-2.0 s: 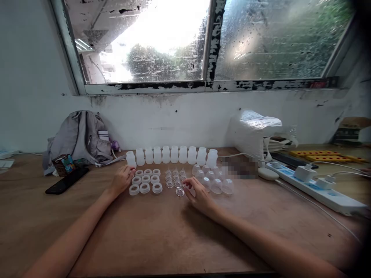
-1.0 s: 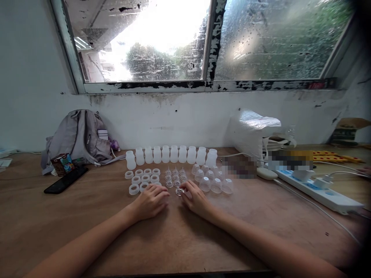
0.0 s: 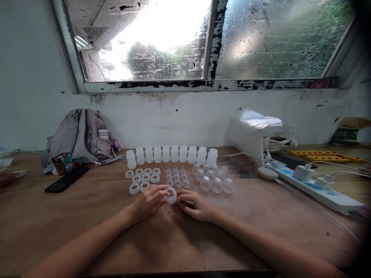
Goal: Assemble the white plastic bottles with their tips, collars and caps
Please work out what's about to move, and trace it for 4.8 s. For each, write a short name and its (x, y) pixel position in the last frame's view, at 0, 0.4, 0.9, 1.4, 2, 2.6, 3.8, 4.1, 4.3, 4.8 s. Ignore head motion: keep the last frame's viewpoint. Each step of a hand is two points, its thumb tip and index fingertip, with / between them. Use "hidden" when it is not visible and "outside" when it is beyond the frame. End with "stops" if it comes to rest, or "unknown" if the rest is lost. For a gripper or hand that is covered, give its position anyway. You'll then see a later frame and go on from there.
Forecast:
white screw collar: (170, 195) (169, 203) (168, 205) (169, 205) (171, 207) (169, 203) stops
clear silicone tip: (169, 207) (169, 204) (169, 205) (172, 204) (175, 206) (175, 204) (174, 198) (169, 197) (171, 198) (171, 200)
left hand: (165, 201)/(169, 196) (168, 211)/(172, 198) (172, 214)/(174, 201) (171, 213)/(171, 201) (173, 217)/(174, 204) (171, 214)/(171, 200) (170, 208)/(174, 193) (167, 208)/(171, 193) (169, 208)/(170, 196) (169, 204)/(175, 192)
right hand: (183, 206)/(173, 206) (184, 200)/(177, 199) (174, 211)/(176, 209) (178, 205)/(173, 203) (181, 209)/(178, 211) (180, 205)/(182, 211) (181, 198)/(181, 199) (210, 162)/(209, 162) (214, 162)/(213, 160) (208, 156)/(216, 153)

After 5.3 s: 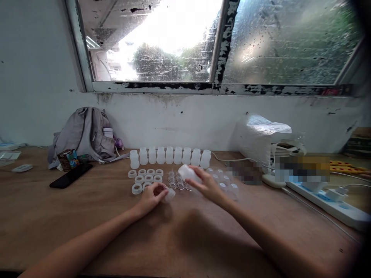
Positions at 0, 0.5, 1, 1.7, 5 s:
white plastic bottle: (190, 175) (183, 193) (182, 198) (187, 202) (176, 184)
white screw collar: (168, 195) (167, 189) (167, 196) (171, 191) (190, 187)
clear silicone tip: (166, 194) hidden hidden (166, 188) (197, 183)
left hand: (168, 191)/(168, 190) (167, 188)/(167, 186) (169, 194)/(167, 186) (172, 201)/(168, 180) (177, 183)/(178, 188)
right hand: (188, 179)/(187, 169) (179, 201)/(178, 187) (179, 208)/(178, 193) (179, 201)/(179, 193) (230, 167)/(226, 163)

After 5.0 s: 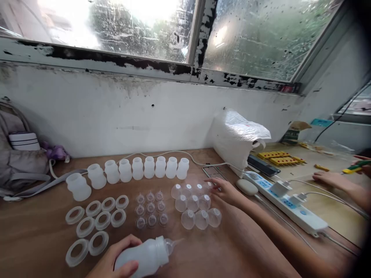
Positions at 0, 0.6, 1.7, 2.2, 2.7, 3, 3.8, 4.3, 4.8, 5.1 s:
white plastic bottle: (138, 259) (125, 265) (126, 274) outside (142, 269) (198, 172) (196, 175) stops
white screw collar: (162, 250) (148, 246) (152, 260) (151, 268) (161, 235) (211, 162) (199, 166) stops
white screw collar: (118, 218) (118, 218) (118, 218) (118, 218) (118, 218) (118, 218) (118, 218) (135, 222) (138, 230) (147, 245)
clear silicone tip: (172, 245) (157, 243) (160, 261) (158, 268) (168, 227) (218, 159) (200, 161) stops
clear silicone tip: (163, 219) (163, 219) (163, 219) (163, 219) (163, 219) (163, 219) (163, 219) (162, 218) (158, 230) (157, 235)
clear dome cap: (207, 187) (162, 242) (162, 257) (160, 266) (168, 229) (218, 159) (200, 162) stops
left hand: (137, 263)/(143, 254) (122, 266)/(130, 256) outside/(127, 267) outside/(124, 276) outside/(129, 246) (126, 270)/(132, 244) (128, 273)/(135, 261) (129, 255)/(135, 246) (128, 266)/(133, 236) outside/(145, 257)
right hand: (210, 186)/(206, 180) (171, 234)/(169, 231) (164, 246)/(165, 251) (160, 255)/(162, 258) (157, 245)/(162, 224) (202, 169)/(213, 155) (204, 173)/(206, 166) (165, 238)/(164, 224) (160, 256)/(156, 252) (164, 261)/(153, 254)

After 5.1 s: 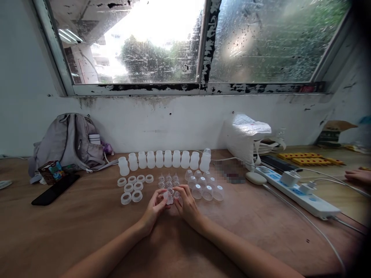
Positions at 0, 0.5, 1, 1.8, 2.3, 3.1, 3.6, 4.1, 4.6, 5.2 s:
white plastic bottle: (194, 161) (194, 161) (194, 161) (194, 161) (194, 161) (194, 161) (194, 161) (194, 161) (195, 156) (166, 194)
white screw collar: (168, 197) (168, 198) (172, 206) (173, 212) (172, 208) (169, 201) (167, 203) (162, 198) (158, 191) (154, 190)
clear silicone tip: (174, 195) (173, 197) (173, 206) (174, 211) (172, 207) (170, 200) (168, 202) (163, 196) (158, 189) (152, 190)
left hand: (167, 198)/(167, 191) (171, 203)/(169, 194) (174, 217)/(176, 200) (179, 222)/(175, 208) (169, 210)/(174, 200) (164, 204)/(169, 193) (168, 210)/(171, 198) (163, 206)/(163, 195) (161, 193)/(158, 189) (152, 184)/(159, 194)
right hand: (178, 199)/(172, 191) (176, 201)/(175, 193) (171, 207)/(172, 203) (172, 211)/(172, 203) (172, 206)/(168, 199) (169, 204)/(170, 198) (173, 210)/(169, 197) (194, 158)/(197, 149) (194, 153)/(196, 151) (164, 209)/(165, 187)

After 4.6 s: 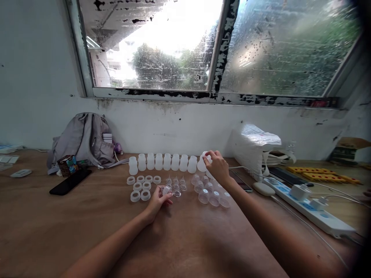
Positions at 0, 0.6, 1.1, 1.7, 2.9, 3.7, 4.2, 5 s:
white plastic bottle: (203, 161) (176, 195) (176, 192) (178, 188) (176, 187) (177, 188) (176, 190) (177, 200)
white screw collar: (167, 192) (164, 190) (161, 186) (164, 186) (163, 184) (164, 185) (162, 187) (166, 191)
clear silicone tip: (167, 189) (163, 189) (158, 184) hidden hidden hidden hidden hidden
left hand: (171, 193)/(167, 189) (163, 184)/(168, 194) (158, 181)/(162, 186) (163, 183)/(163, 182) (163, 184)/(161, 179) (163, 184)/(163, 179) (162, 183)/(164, 183) (167, 188)/(169, 188)
right hand: (204, 158)/(206, 156) (174, 208)/(175, 188) (178, 200)/(180, 186) (181, 192)/(184, 185) (187, 184)/(183, 184) (186, 189)/(183, 184) (180, 200)/(180, 184) (176, 206)/(177, 203)

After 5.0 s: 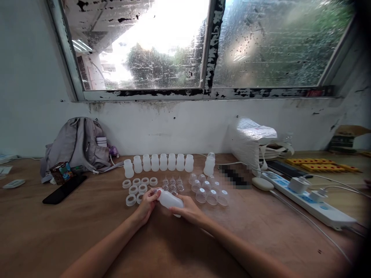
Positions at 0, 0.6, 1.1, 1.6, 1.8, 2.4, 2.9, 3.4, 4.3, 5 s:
white plastic bottle: (172, 202) (168, 198) (159, 196) (160, 199) (162, 199) (162, 199) (157, 200) (159, 206) (162, 206) (189, 158)
white screw collar: (160, 194) (163, 182) (162, 181) (166, 184) (170, 185) (174, 190) (172, 195) (175, 204) (178, 201) (194, 147)
clear silicone tip: hidden (161, 176) (163, 174) (170, 177) (174, 180) (180, 187) (178, 193) (181, 205) (182, 200) (197, 143)
clear dome cap: (201, 195) (201, 195) (201, 195) (196, 192) (190, 175) (181, 187) (179, 193) (181, 204) (181, 199) (196, 143)
left hand: (160, 191)/(163, 190) (164, 193)/(168, 189) (157, 188)/(164, 191) (159, 189)/(165, 190) (161, 190)/(167, 191) (162, 191)/(165, 190) (154, 186)/(156, 194) (156, 191)/(158, 201) (157, 192)/(159, 201) (155, 189)/(157, 187)
right hand: (171, 209)/(172, 205) (174, 195)/(169, 202) (192, 184)/(192, 187) (197, 190)/(196, 187) (194, 173)/(194, 176) (185, 183)/(186, 188) (182, 189)/(183, 194) (183, 193)/(188, 206) (182, 189)/(183, 199) (194, 145)/(193, 141)

